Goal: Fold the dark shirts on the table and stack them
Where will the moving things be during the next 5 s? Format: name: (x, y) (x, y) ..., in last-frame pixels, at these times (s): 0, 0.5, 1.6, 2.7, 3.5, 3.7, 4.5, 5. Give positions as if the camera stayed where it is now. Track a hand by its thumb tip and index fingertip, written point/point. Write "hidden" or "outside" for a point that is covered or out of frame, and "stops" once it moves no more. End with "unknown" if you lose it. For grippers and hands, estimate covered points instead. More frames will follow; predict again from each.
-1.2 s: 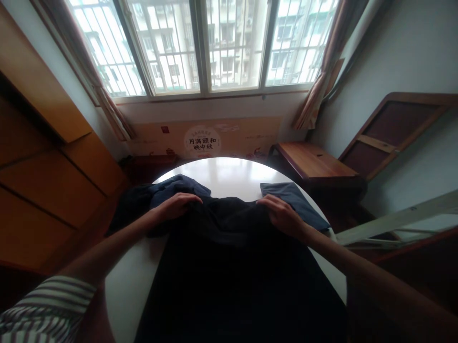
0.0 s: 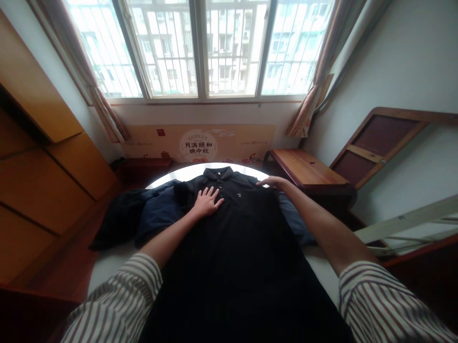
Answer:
black polo shirt: (233, 248) (232, 250) (231, 263) (233, 247) (229, 246) (228, 246) (221, 249) (222, 250)
left hand: (223, 200)/(218, 190) (222, 198)/(218, 191) (207, 193)/(208, 189) (218, 203)/(210, 193) (218, 203)/(211, 193) (218, 204)/(211, 194) (190, 189)/(189, 187) (171, 182)/(172, 171)
right hand: (253, 185)/(260, 186) (269, 180)/(276, 171) outside (271, 180)/(274, 179) (251, 178)/(255, 178) (252, 176)/(256, 174) (212, 218)/(211, 204) (194, 281)/(188, 257)

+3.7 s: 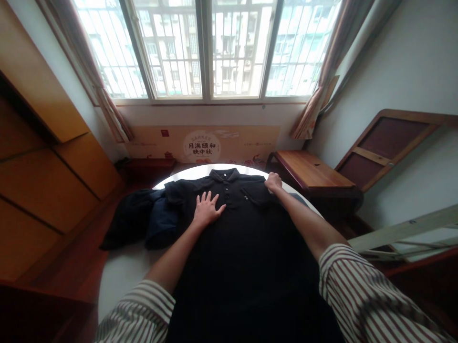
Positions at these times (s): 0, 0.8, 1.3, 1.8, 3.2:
left hand: (225, 206)/(218, 195) (198, 190)/(196, 188) (179, 184)/(180, 172) (209, 190)/(207, 190) (223, 225)/(227, 220)
right hand: (259, 178)/(263, 176) (221, 220)/(219, 206) (206, 284)/(198, 259) (206, 273)/(200, 258) (293, 295)/(280, 270)

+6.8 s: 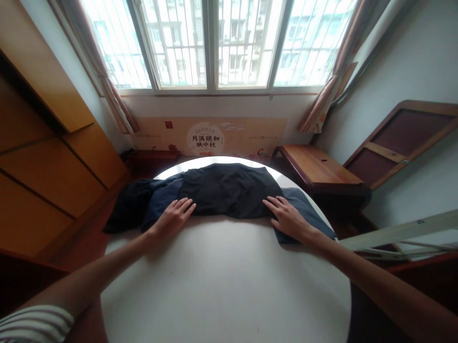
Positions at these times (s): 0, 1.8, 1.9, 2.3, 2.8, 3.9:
black polo shirt: (229, 191) hidden (247, 262) (239, 254) (239, 253) (235, 252)

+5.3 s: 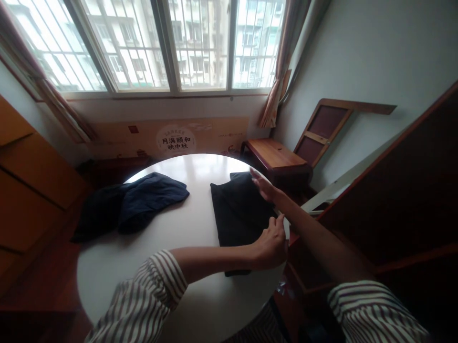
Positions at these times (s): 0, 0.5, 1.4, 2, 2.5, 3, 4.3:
black polo shirt: (245, 219) (246, 219) (231, 216) (210, 216) stops
left hand: (288, 245)/(285, 215) (285, 253)/(294, 239) (200, 182)/(198, 181) (197, 254)/(201, 239) (180, 259)/(194, 243) (198, 264)/(202, 242) (230, 244)/(232, 236)
right hand: (244, 176)/(243, 183) (256, 181)/(259, 169) (253, 232)/(253, 223) (223, 195)/(223, 196) (214, 177)/(213, 178) (214, 206)/(225, 183) (185, 186)/(188, 185)

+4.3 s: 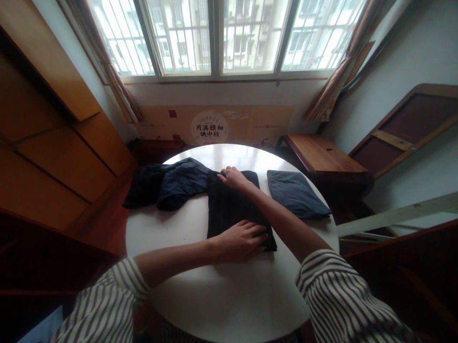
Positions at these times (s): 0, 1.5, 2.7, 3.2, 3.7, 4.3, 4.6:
left hand: (262, 249)/(265, 240) (264, 253)/(262, 254) (222, 203)/(218, 188) (217, 201)/(211, 188) (219, 185)/(209, 180) (218, 197)/(218, 188) (213, 221)/(221, 215)
right hand: (218, 176)/(221, 175) (250, 176)/(251, 174) (253, 203)/(258, 194) (272, 200)/(278, 180) (255, 190)/(265, 181) (255, 198)/(258, 188) (259, 223)/(256, 223)

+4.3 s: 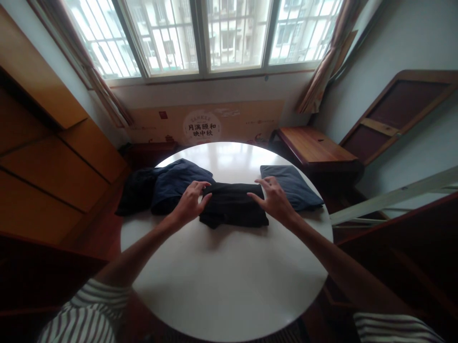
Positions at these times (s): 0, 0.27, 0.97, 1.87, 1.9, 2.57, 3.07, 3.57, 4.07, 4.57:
black polo shirt: (233, 204) (232, 205) (229, 206) (232, 184) (234, 190) (238, 226) (236, 225) (235, 225) (233, 246) (227, 250)
left hand: (212, 197)/(211, 188) (209, 221)/(217, 215) (222, 202)/(221, 187) (205, 202)/(217, 197) (204, 209)/(219, 206) (209, 206)/(208, 203) (219, 202)/(224, 196) (227, 204)/(229, 198) (216, 229)/(208, 230) (212, 236)/(211, 230)
right hand: (249, 195)/(252, 185) (255, 219)/(252, 219) (230, 200)/(232, 186) (271, 200)/(249, 192) (273, 206)/(250, 200) (254, 204)/(251, 196) (238, 214)/(234, 201) (243, 236)/(253, 211) (271, 239)/(276, 229) (248, 238)/(246, 216)

